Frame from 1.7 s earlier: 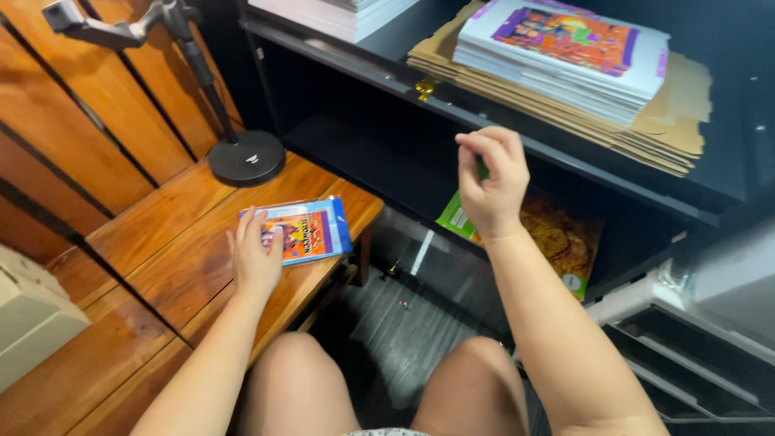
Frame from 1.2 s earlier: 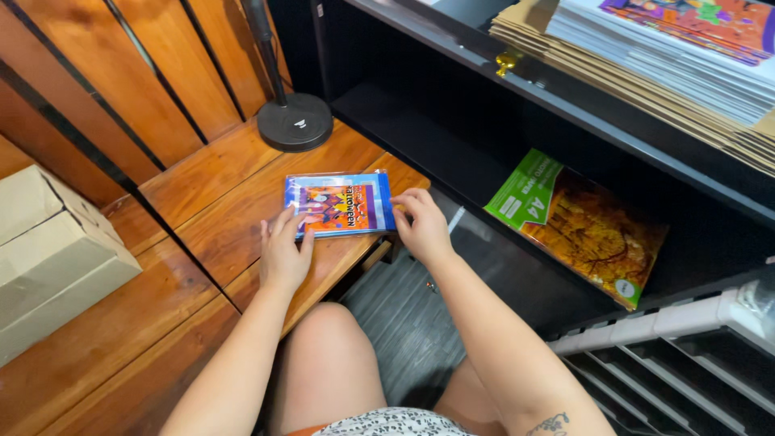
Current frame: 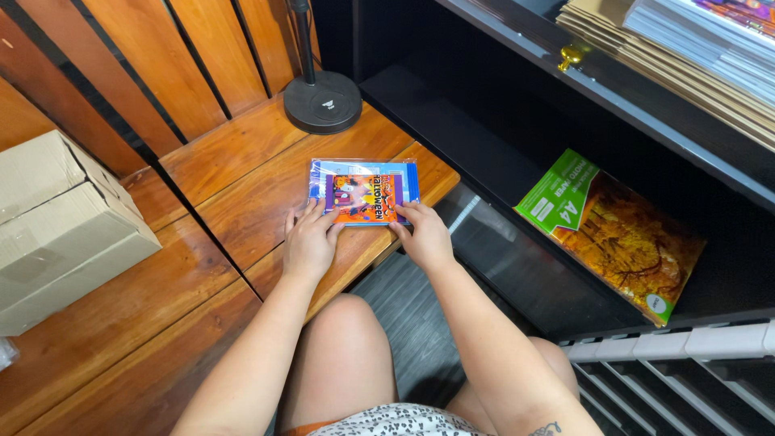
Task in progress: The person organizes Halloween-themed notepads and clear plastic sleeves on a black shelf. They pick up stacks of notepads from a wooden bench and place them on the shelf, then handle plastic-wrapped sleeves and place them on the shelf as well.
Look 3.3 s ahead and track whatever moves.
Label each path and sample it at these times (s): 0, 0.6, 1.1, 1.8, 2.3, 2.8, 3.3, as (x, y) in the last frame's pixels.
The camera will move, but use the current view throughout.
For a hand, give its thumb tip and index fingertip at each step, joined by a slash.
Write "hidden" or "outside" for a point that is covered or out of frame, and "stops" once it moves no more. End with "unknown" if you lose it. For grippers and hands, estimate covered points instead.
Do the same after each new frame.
orange and purple Halloween card: (363, 199) (364, 200) (365, 198) (382, 177) (629, 26) outside outside
left hand: (343, 225)/(338, 210) (342, 228)/(338, 211) (340, 225)/(339, 213) (347, 184)/(347, 176) (588, 42)/(601, 19) outside outside
right hand: (393, 224)/(396, 208) (392, 226)/(396, 210) (395, 221)/(394, 210) (428, 185)/(423, 178) (774, 60)/outside outside outside

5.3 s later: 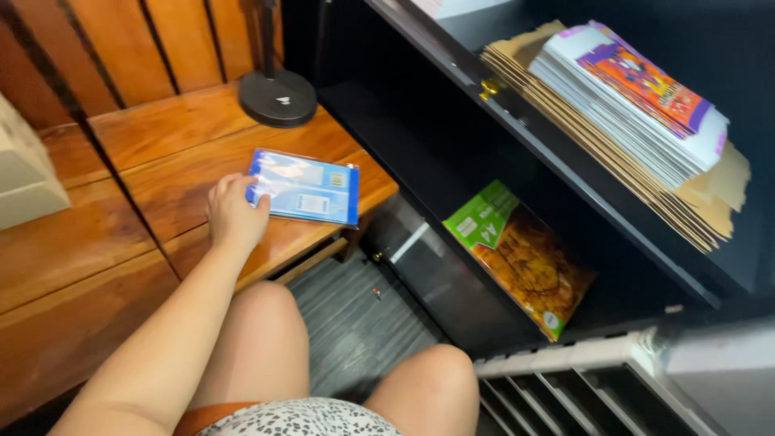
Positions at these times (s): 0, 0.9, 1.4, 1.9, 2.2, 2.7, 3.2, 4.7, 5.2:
blue plastic-wrapped paper pack: (304, 188) (305, 188) (305, 188) (305, 188) (305, 188) (305, 188) (305, 190) (712, 43) (668, 83)
left hand: (266, 199)/(255, 183) (254, 215)/(242, 198) (269, 215)/(250, 188) (258, 206)/(244, 192) (255, 204)/(244, 193) (263, 211)/(247, 194) (262, 207)/(247, 193) (623, 46)/outside (596, 49)/(589, 25)

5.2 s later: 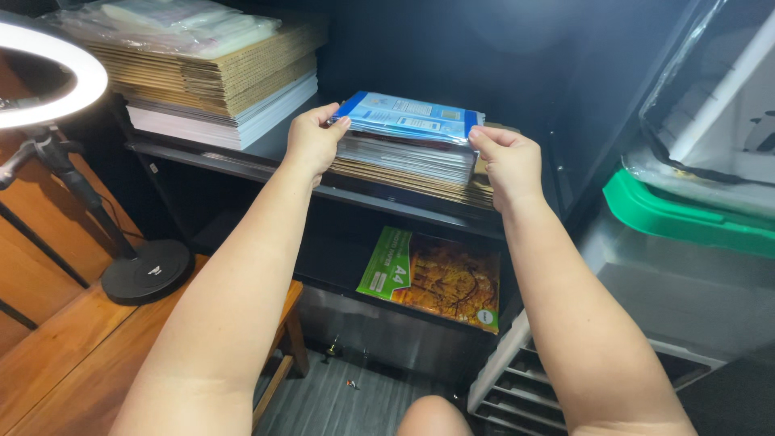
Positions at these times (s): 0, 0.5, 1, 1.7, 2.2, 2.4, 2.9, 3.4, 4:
blue plastic-wrapped paper pack: (409, 119) (410, 120) (408, 122) (408, 122) (393, 110) (380, 104) (368, 95) stops
stack of flat brown cardboard topped with white sheets: (412, 165) (412, 165) (413, 162) (412, 161) (401, 148) (389, 141) (379, 131) stops
left hand: (349, 120)/(337, 105) (347, 125)/(340, 115) (321, 164)/(306, 145) (368, 181)/(323, 156) (357, 168)/(315, 150) (348, 157)/(306, 142) (341, 140)/(301, 131) (340, 140)/(297, 120) (337, 137)/(299, 128)
right hand: (467, 130)/(476, 126) (463, 139)/(468, 136) (502, 198)/(518, 176) (494, 207)/(507, 188) (472, 190)/(487, 171) (457, 181)/(470, 163) (438, 163)/(449, 157) stops

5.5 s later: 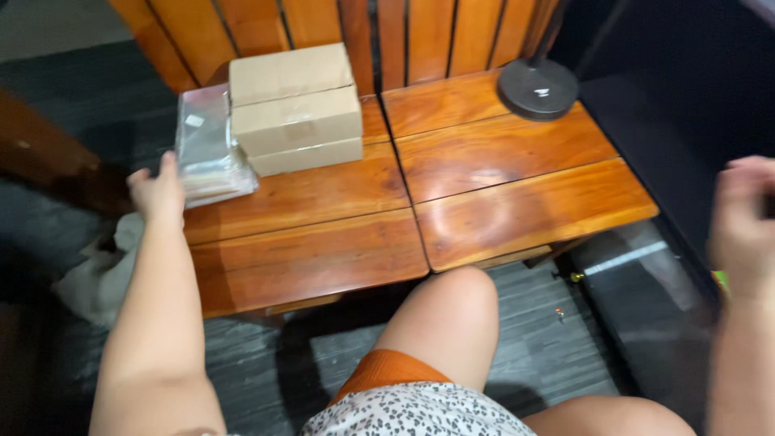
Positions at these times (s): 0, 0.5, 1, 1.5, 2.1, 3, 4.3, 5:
bundle of clear plastic sleeves: (212, 143) (214, 143) (213, 138) (220, 140) (214, 156) (258, 259) (611, 132) (611, 165)
left hand: (172, 153)/(160, 165) (206, 150)/(199, 168) (196, 149)/(202, 164) (199, 160)/(194, 181) (196, 182)/(185, 195) (244, 312)/(245, 303) (591, 173)/(560, 144) (572, 190)/(553, 149)
right hand: (701, 172)/(698, 182) (606, 273)/(607, 269) (487, 216)/(486, 215) (247, 198)/(268, 181) (250, 199)/(253, 193) (254, 282)/(301, 284) (597, 169)/(597, 174) (613, 184)/(649, 185)

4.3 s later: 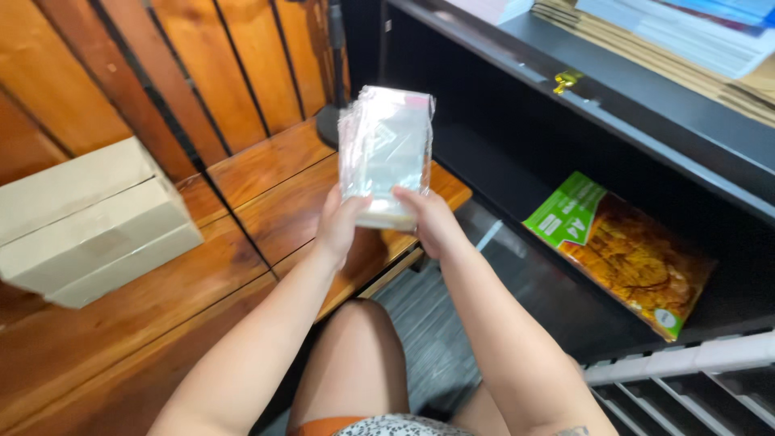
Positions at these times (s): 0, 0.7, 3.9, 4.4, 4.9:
bundle of clear plastic sleeves: (387, 155) (413, 176) stops
left hand: (379, 194)/(356, 176) (392, 206)/(366, 178) (398, 207)/(387, 184) stops
right hand: (388, 188)/(397, 189) (418, 190)/(446, 181) unknown

